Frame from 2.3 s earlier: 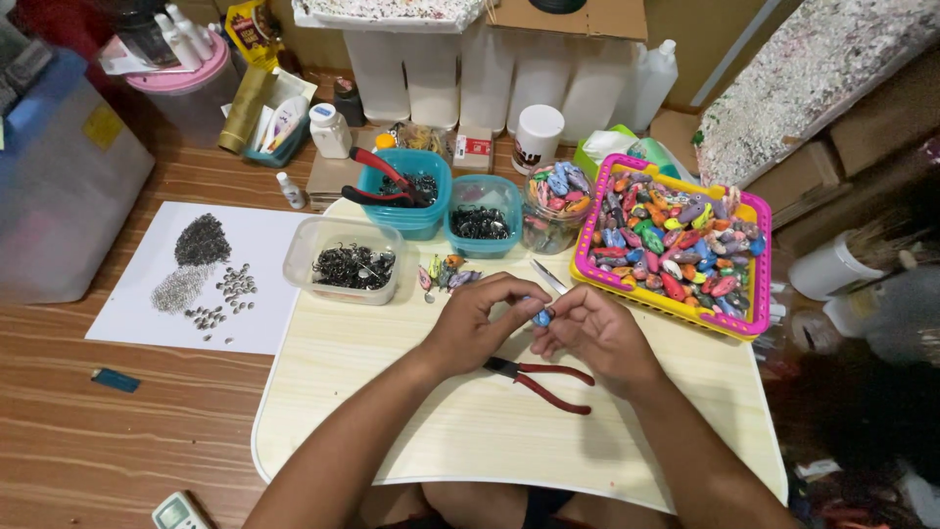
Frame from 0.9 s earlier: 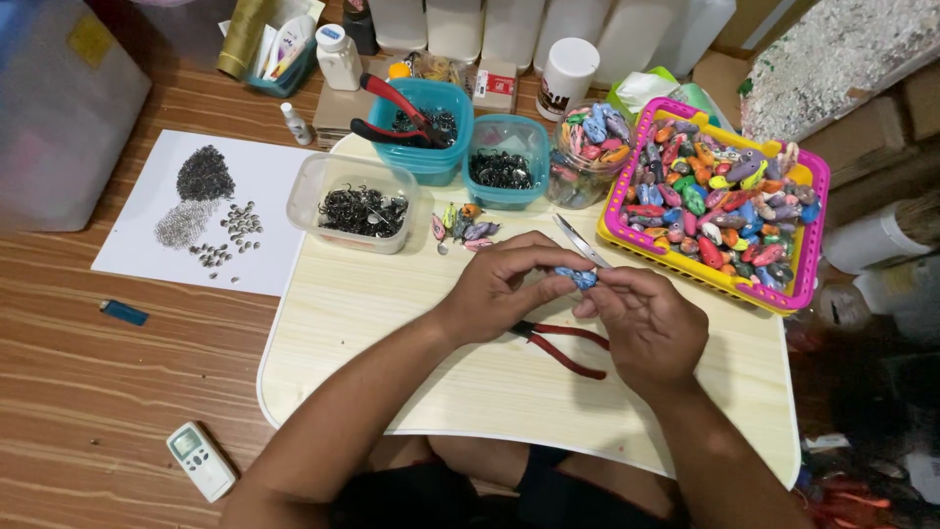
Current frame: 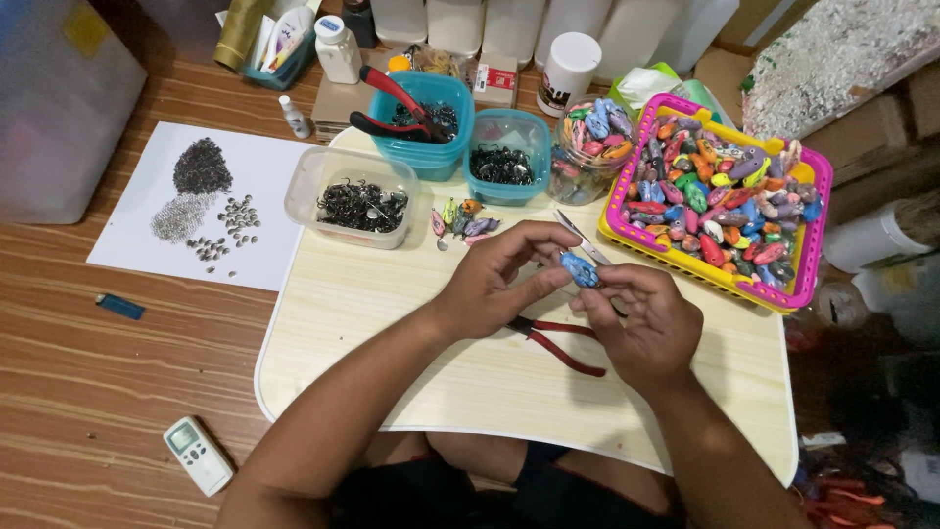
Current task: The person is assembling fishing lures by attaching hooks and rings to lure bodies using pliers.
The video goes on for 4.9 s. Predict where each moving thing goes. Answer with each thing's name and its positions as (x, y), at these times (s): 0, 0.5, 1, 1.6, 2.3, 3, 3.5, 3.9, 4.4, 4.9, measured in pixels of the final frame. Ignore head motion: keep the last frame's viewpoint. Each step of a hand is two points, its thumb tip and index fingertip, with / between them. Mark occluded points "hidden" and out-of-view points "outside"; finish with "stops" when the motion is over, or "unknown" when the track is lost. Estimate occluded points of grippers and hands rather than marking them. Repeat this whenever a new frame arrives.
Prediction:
blue lure body: (580, 270) (578, 269) (578, 270) (568, 271) (575, 270) (576, 269) (559, 260) (556, 259) (560, 263) (566, 256)
left hand: (568, 277)/(576, 232) (559, 268)/(563, 208) (559, 270)/(569, 220) (580, 286)/(565, 249) (575, 277)/(581, 258) (568, 273)/(586, 258) (571, 274)/(559, 235) (578, 280)/(551, 228) (576, 285)/(552, 231) (534, 230)/(552, 216)
right hand: (582, 298)/(600, 273) (577, 299)/(604, 287) (569, 302)/(596, 288) (595, 273)/(596, 260) (580, 281)/(590, 269) (579, 285)/(590, 270) (588, 279)/(592, 250) (572, 294)/(572, 251) (572, 295)/(576, 252) (576, 283)/(580, 245)

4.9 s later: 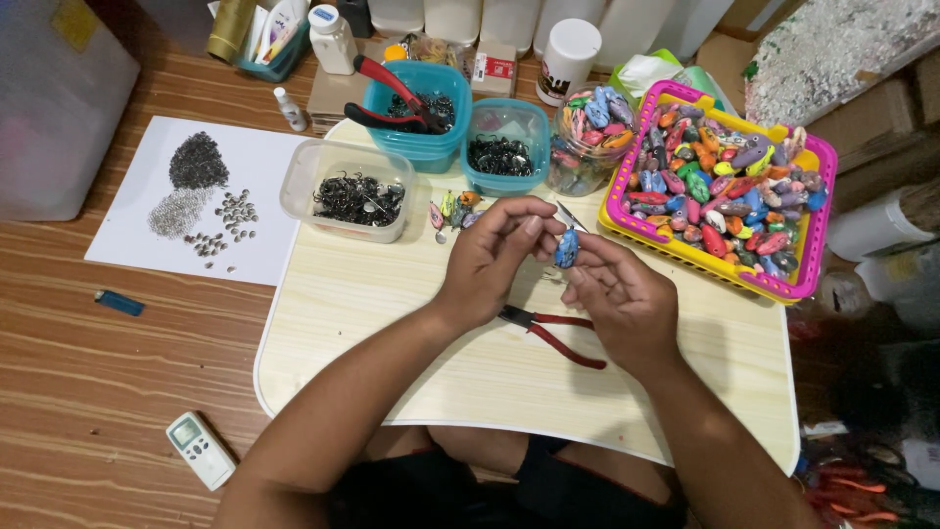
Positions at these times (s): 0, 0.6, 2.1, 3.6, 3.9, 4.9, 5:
blue lure body: (567, 248) (567, 247) (570, 245) (460, 163) (528, 203) (528, 251) (526, 248)
dark metal fishing hook: hidden hidden hidden (565, 282) (573, 263) stops
left hand: (534, 221)/(553, 207) (533, 219)/(553, 208) (564, 247)/(558, 219) (448, 157)/(437, 131) (517, 202)/(526, 174) (564, 249)/(571, 235) (564, 250)/(570, 236)
right hand: (577, 275)/(580, 237) (577, 274)/(582, 236) (588, 260)/(574, 255) (578, 284)/(578, 287) (586, 278)/(588, 274) (585, 264)/(585, 263) (583, 267)/(583, 260)

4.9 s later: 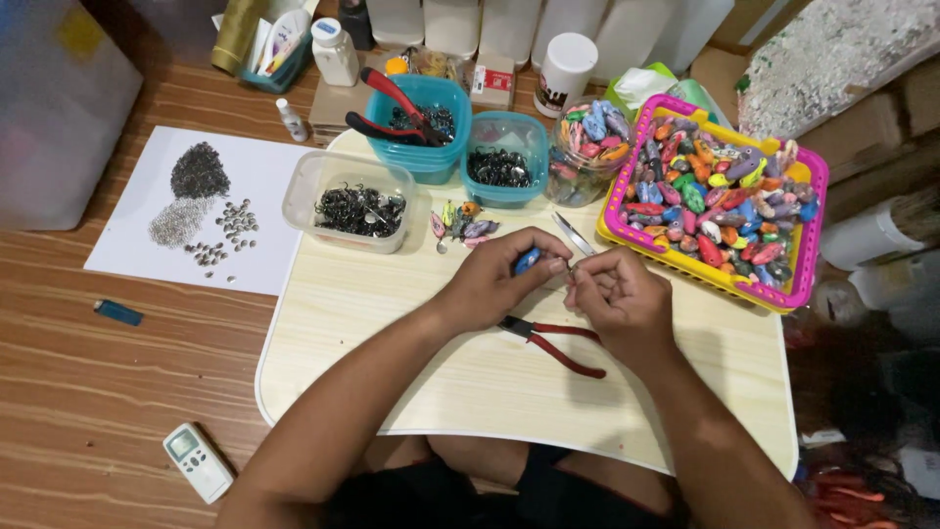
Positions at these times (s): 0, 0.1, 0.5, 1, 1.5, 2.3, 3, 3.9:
blue lure body: (526, 260) (523, 257) (502, 236) (493, 234) (516, 255) (523, 266) (533, 277) hidden
dark metal fishing hook: (568, 269) (568, 268) (541, 241) (534, 241) (561, 260) (564, 278) (572, 289) (577, 289)
thin metal wire pin: (550, 291) (550, 291) (550, 291) (550, 282) (619, 270) (591, 272) (574, 280) (584, 284)
left hand: (561, 258)/(567, 245) (561, 259)/(566, 245) (543, 228)/(545, 208) (536, 225)/(536, 204) (563, 246)/(570, 229) (569, 265)/(574, 250) (577, 289)/(582, 252) (574, 282)/(580, 272)
right hand: (582, 272)/(581, 271) (580, 276)/(579, 269) (556, 299)/(558, 279) (552, 281)/(560, 277) (728, 280)/(701, 275) (710, 292)/(686, 295) (587, 283)/(577, 273) (587, 282)/(590, 275)

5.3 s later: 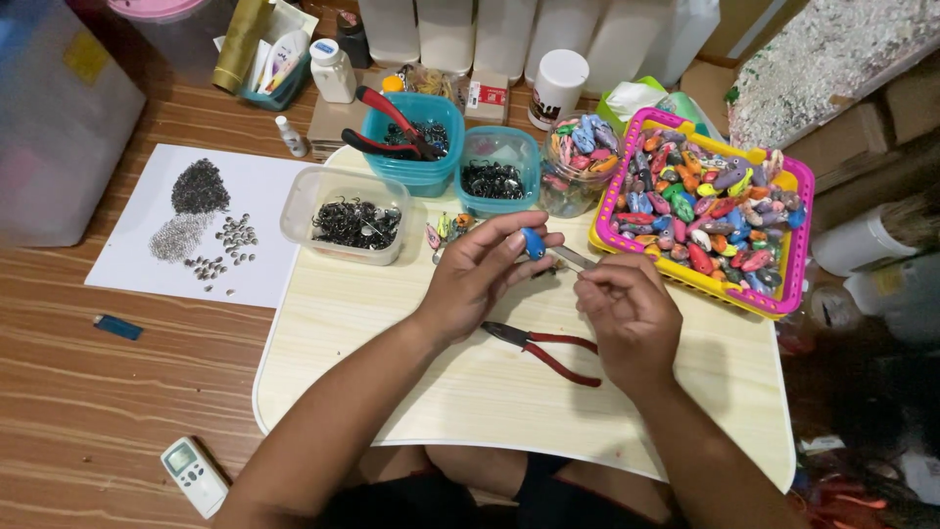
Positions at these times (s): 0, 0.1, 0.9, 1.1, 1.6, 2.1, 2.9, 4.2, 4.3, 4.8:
blue lure body: (533, 244) (534, 247) (539, 260) (555, 276) (559, 279) (559, 281) (563, 287) (536, 266) (538, 270) (542, 275)
dark metal fishing hook: (582, 282) (574, 284) (565, 293) (566, 294) hidden hidden hidden hidden hidden hidden
thin metal wire pin: (573, 270) (564, 274) (557, 282) hidden hidden hidden hidden hidden hidden hidden
left hand: (522, 239)/(544, 217) (522, 243)/(543, 217) (517, 250)/(542, 233) (537, 267)/(560, 253) (540, 271)/(561, 256) (542, 271)/(563, 256) (549, 276)/(566, 263) (522, 263)/(537, 246) (530, 270)/(536, 247) (550, 289)/(536, 257)
right hand: (580, 282)/(586, 274) (577, 285)/(580, 274) (566, 297)/(571, 282) (568, 297)/(573, 287) (571, 300)/(576, 294) (576, 299)/(580, 294) (575, 299)/(579, 296) (552, 301)/(550, 287) (548, 302)/(550, 289) (541, 300)/(550, 292)

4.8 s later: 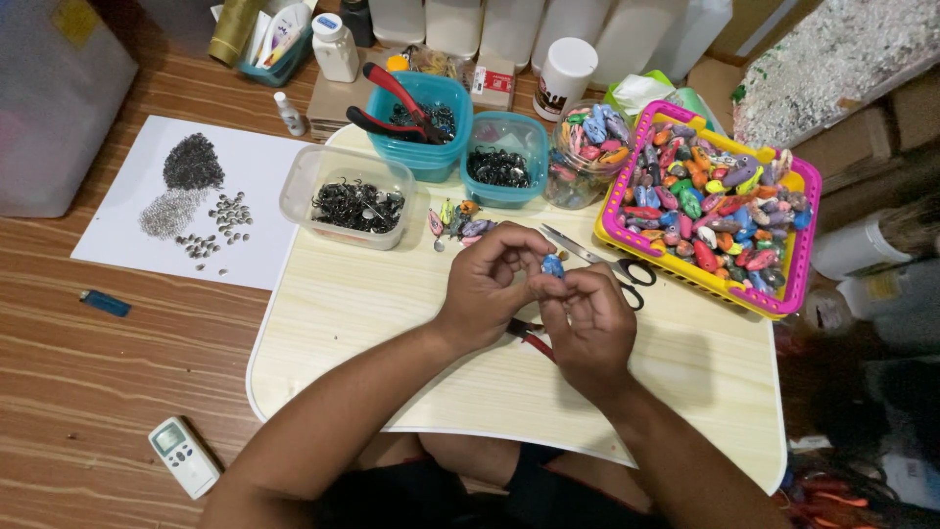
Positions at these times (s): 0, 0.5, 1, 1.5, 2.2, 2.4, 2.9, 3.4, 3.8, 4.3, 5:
blue lure body: (552, 267) (552, 248) (562, 261) (565, 266) (570, 270) (570, 270) (546, 252) (552, 257) (575, 258) (562, 259) (575, 276)
left hand: (561, 282)/(547, 249) (552, 250)/(555, 225) (552, 259)/(570, 236) (549, 256)/(572, 243) (554, 258)/(574, 244) (558, 264)/(574, 245) (553, 264)/(541, 229) (556, 271)/(543, 231) (564, 278)/(548, 228) (570, 274)/(557, 239) (572, 280)/(591, 263)
right hand: (548, 293)/(559, 286) (571, 276)/(572, 259) (579, 283)/(580, 269) (578, 288)/(579, 282) (583, 286)/(584, 283) (581, 287)/(586, 282) (549, 291)/(553, 273) (552, 288)/(555, 271) (568, 282)/(566, 269) (562, 280)/(562, 270) (568, 266)/(577, 261)

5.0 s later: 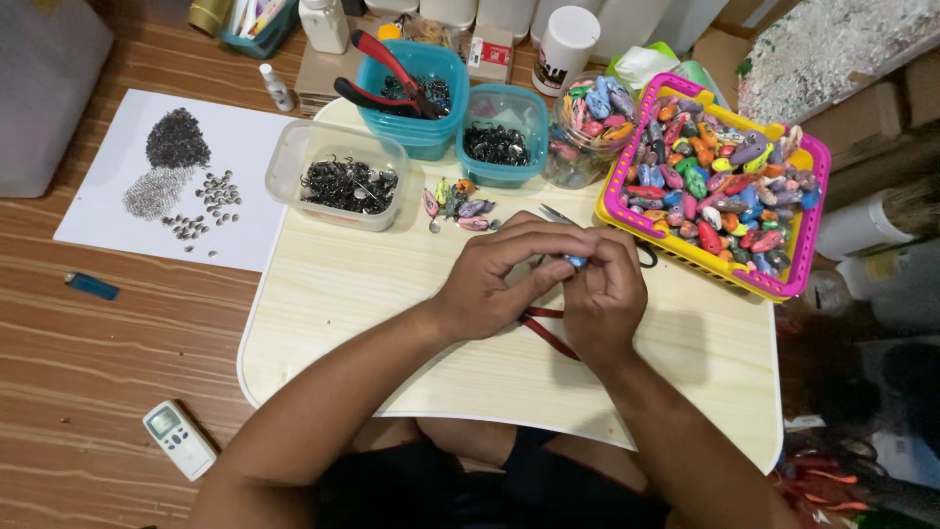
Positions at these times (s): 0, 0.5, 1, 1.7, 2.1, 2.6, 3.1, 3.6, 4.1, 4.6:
blue lure body: (576, 259) (560, 242) (557, 241) (554, 242) (564, 253) (566, 255) (568, 258) (569, 262) (567, 262) (546, 243)
left hand: (574, 264)/(594, 245) (557, 252)/(567, 226) (546, 242)/(562, 223) (539, 238)/(559, 221) (545, 249)/(564, 230) (549, 250)/(566, 232) (550, 252)/(564, 236) (551, 253)/(563, 241) (552, 258)/(562, 244) (561, 256)/(537, 225)
right hand: (568, 248)/(578, 243) (573, 253)/(579, 252) (570, 263)/(577, 251) (573, 265)/(577, 255) (574, 270)/(578, 263) (580, 271)/(585, 263) (575, 270)/(580, 266) (574, 272)/(579, 268) (566, 270)/(571, 268) (548, 264)/(554, 255)

